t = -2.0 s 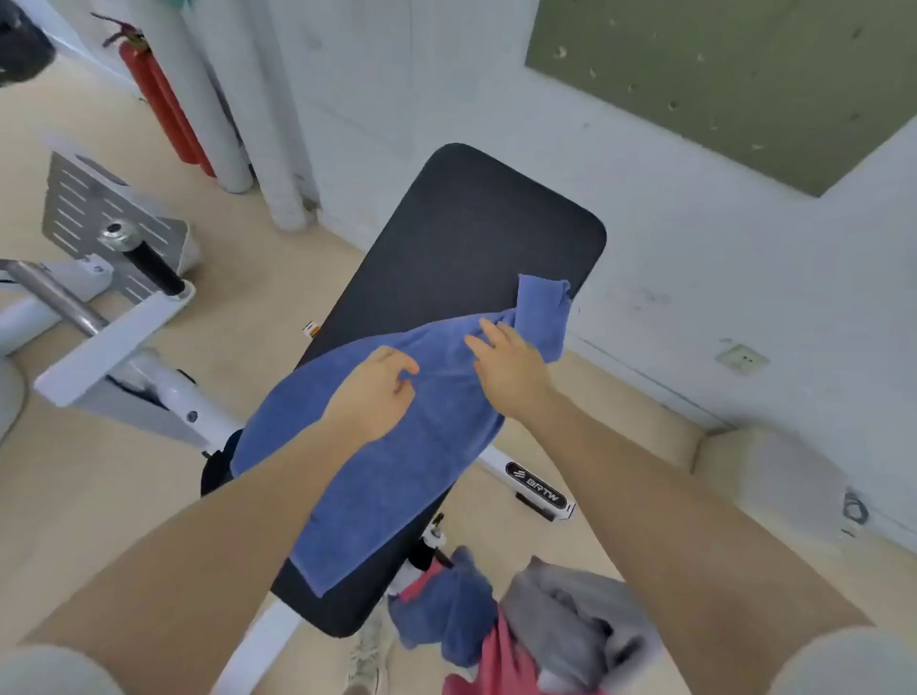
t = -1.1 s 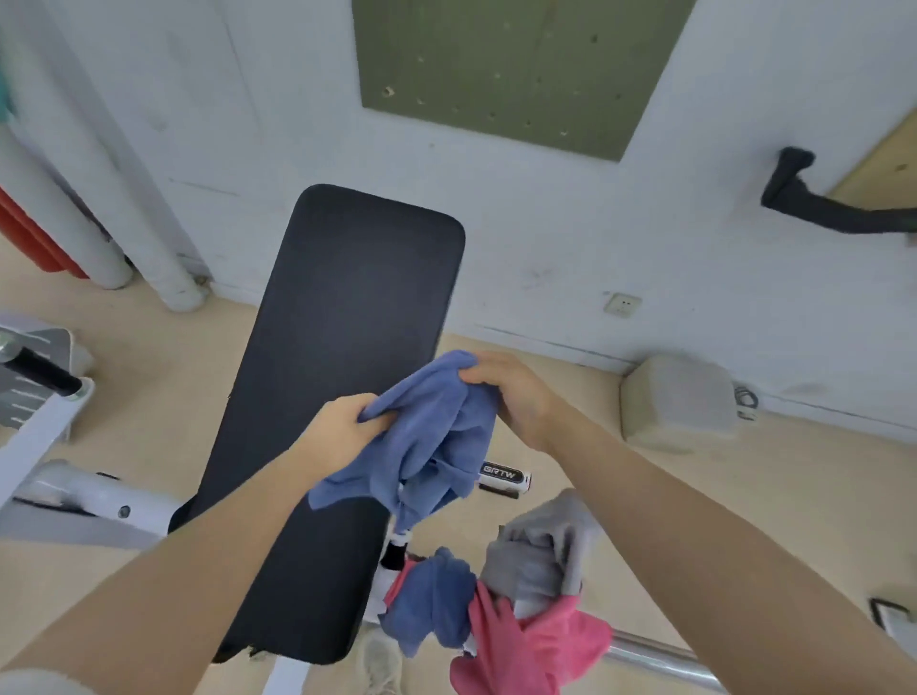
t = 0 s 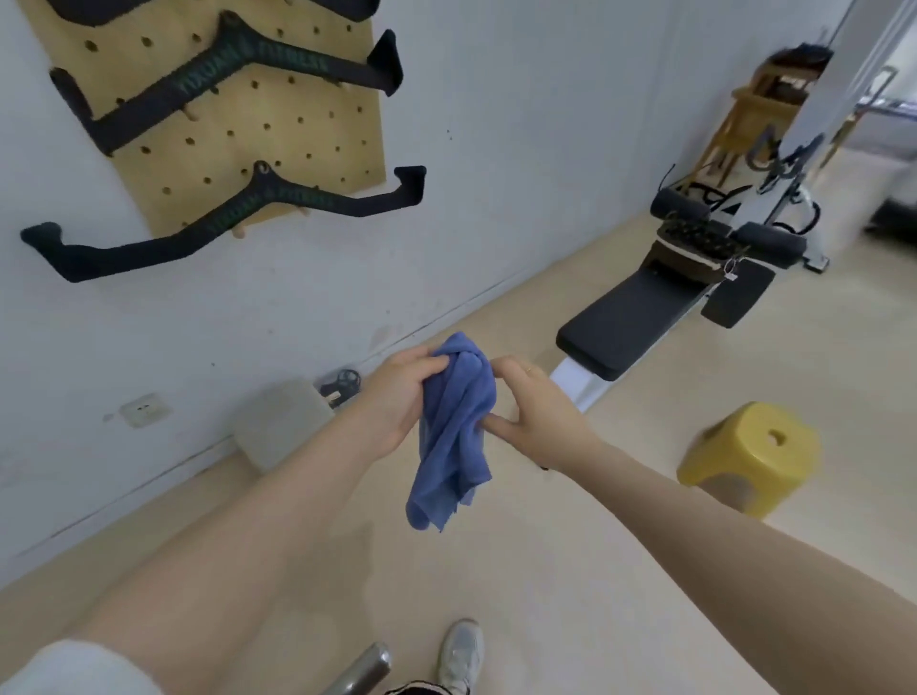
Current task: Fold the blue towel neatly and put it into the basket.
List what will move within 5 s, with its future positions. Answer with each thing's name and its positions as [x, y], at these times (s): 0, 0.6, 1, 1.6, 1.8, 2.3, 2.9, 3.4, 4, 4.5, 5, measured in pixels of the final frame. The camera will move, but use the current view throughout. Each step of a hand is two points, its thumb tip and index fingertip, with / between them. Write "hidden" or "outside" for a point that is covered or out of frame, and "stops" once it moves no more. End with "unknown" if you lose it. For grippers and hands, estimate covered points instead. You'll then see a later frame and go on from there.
blue towel: [453, 427] [615, 314] [717, 268] [711, 223] [703, 203] [694, 207] [662, 216] [622, 284] [626, 318] [637, 315] [634, 324]
left hand: [448, 361]/[475, 362] [630, 313]/[621, 276] [702, 290]/[707, 244] [699, 197]/[714, 187] [692, 183]/[700, 179] [688, 174]/[694, 171] [647, 190]/[645, 196] [637, 300]/[634, 293] [636, 330]/[635, 339] [654, 321]/[644, 323] [662, 314]/[634, 311]
right hand: [477, 410]/[475, 376] [619, 284]/[630, 286] [718, 239]/[720, 245] [705, 200]/[699, 181] [690, 191]/[686, 174] [681, 185]/[669, 176] [660, 178]/[652, 183] [662, 261]/[660, 268] [654, 295]/[654, 298] [663, 297]/[655, 298] [665, 293]/[666, 294]

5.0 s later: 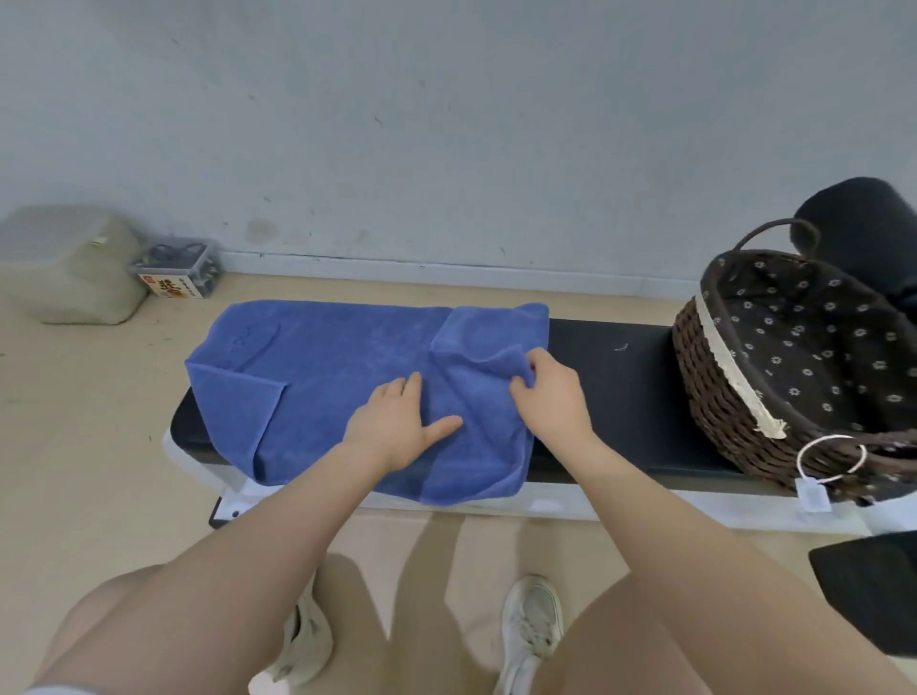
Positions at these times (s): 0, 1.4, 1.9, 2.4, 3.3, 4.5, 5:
blue towel: [365, 387] [415, 375] [424, 379] [424, 379] [440, 403] [402, 393] [413, 399]
left hand: [457, 416]/[417, 368] [568, 369]/[553, 326] [581, 371]/[557, 321] [449, 376]/[464, 353] [134, 471]/[135, 503] [548, 454]/[549, 402] [591, 488]/[587, 425]
right hand: [521, 378]/[523, 382] [605, 315]/[583, 317] [595, 356]/[593, 318] [481, 382]/[472, 351] [300, 429]/[314, 382] [673, 484]/[686, 493] [655, 436]/[647, 424]

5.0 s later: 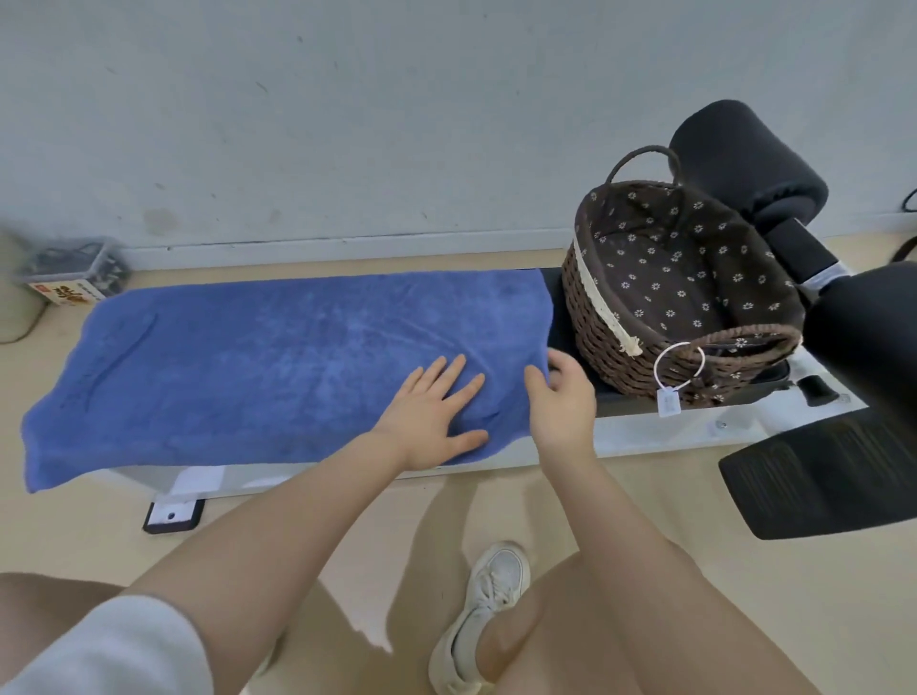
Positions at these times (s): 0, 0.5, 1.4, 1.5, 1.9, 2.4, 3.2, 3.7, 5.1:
blue towel: [301, 370] [219, 367] [230, 364] [228, 355] [269, 381] [274, 393] [265, 406] [272, 373] [284, 280]
left hand: [483, 429]/[479, 371] [219, 434]/[258, 377] [60, 402]/[65, 398] [102, 383]/[116, 374] [230, 316]/[235, 312] [237, 350]/[228, 400] [241, 348]/[236, 361] [175, 253]/[206, 262] outside/[8, 99]
right hand: [531, 371]/[525, 361] [250, 319]/[259, 331] [124, 403]/[117, 381] [132, 388]/[125, 353] [266, 321]/[250, 307] [265, 352]/[240, 345] [226, 327]/[227, 339] [295, 371]/[294, 383] [461, 140]/[477, 119]

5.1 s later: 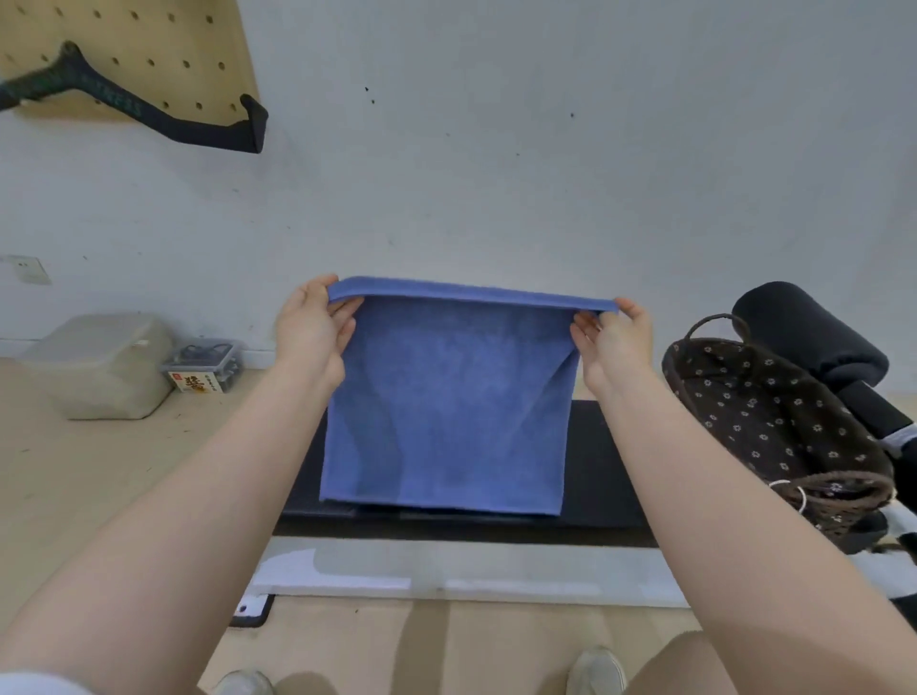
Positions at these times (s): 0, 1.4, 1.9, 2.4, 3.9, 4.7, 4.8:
blue towel: [451, 394] [464, 482] [467, 472] [472, 452] [472, 455] [465, 444] [447, 452]
left hand: [322, 286]/[340, 276] [351, 507]/[354, 521] [364, 430]/[369, 436] [387, 397]/[384, 409] [510, 469]/[498, 420] [455, 426]/[461, 413] [419, 414]/[434, 416]
right hand: [599, 310]/[610, 297] [596, 489]/[603, 506] [581, 436]/[574, 439] [569, 409]/[568, 416] [567, 445]/[568, 433] [470, 398]/[477, 398] [441, 406]/[444, 407]

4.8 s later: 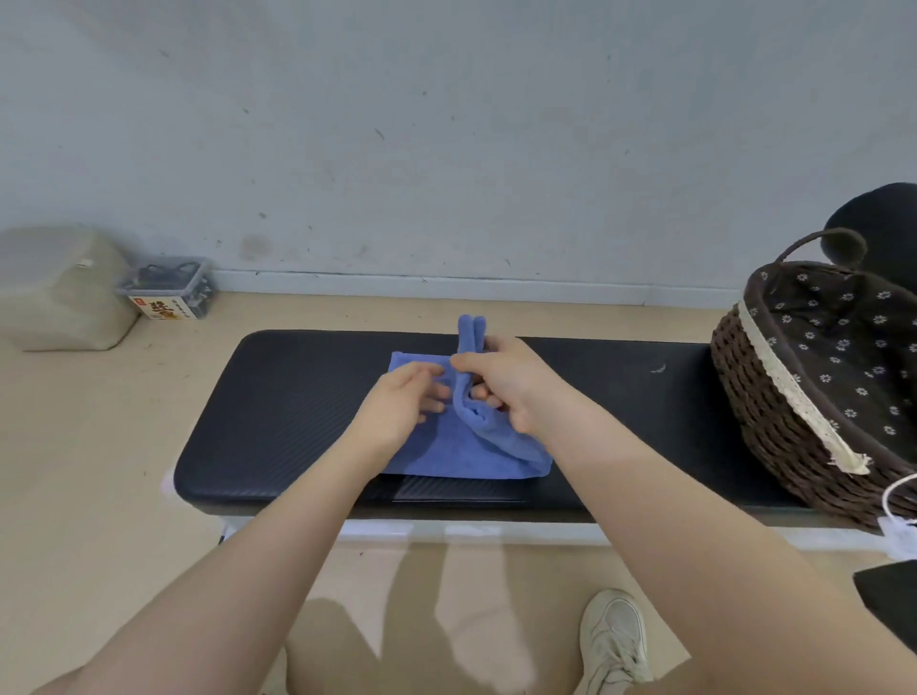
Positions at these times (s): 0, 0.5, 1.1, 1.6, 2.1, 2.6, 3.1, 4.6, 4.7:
blue towel: [466, 423] [455, 412] [469, 419] [463, 424] [440, 426] [488, 451] [637, 328] [852, 347] [856, 349]
left hand: [426, 369]/[445, 369] [429, 407]/[434, 361] [466, 445]/[440, 376] [469, 447]/[462, 437] [431, 402]/[423, 415] [472, 427]/[473, 428] [593, 316]/[604, 304] [784, 356]/[780, 346] [780, 359]/[772, 352]
right hand: [456, 360]/[460, 361] [468, 398]/[474, 355] [487, 421]/[522, 358] [455, 381]/[478, 363] [416, 435]/[436, 376] [479, 414]/[484, 397] [662, 363]/[632, 339] [862, 384]/[815, 345] [878, 398]/[820, 346]

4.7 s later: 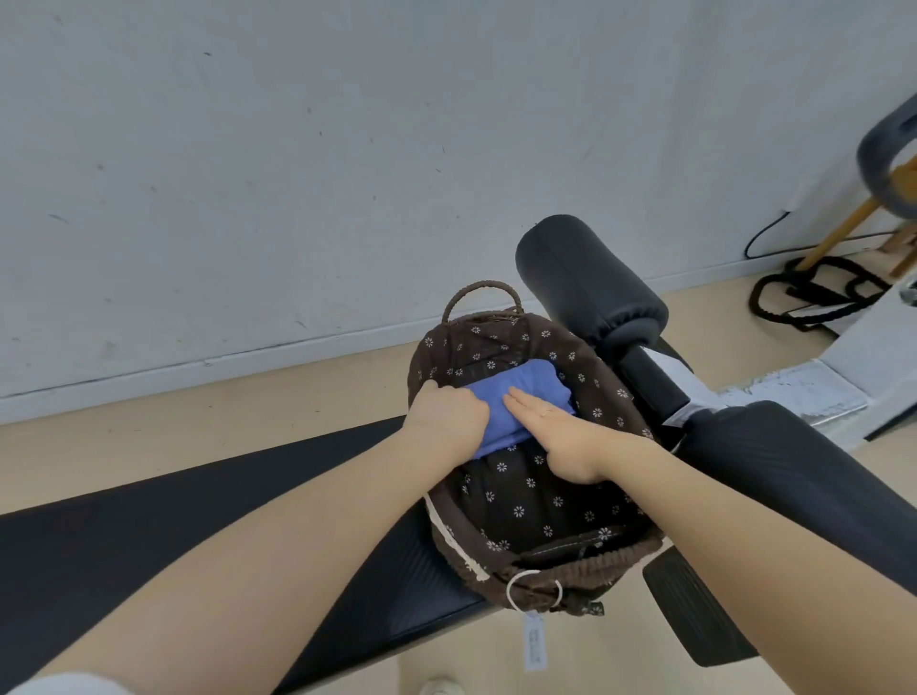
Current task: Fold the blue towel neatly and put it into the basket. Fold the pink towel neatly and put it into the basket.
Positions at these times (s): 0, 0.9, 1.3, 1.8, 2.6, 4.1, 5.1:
left hand: [469, 422]/[470, 411] outside unknown
right hand: [554, 444]/[507, 396] outside unknown

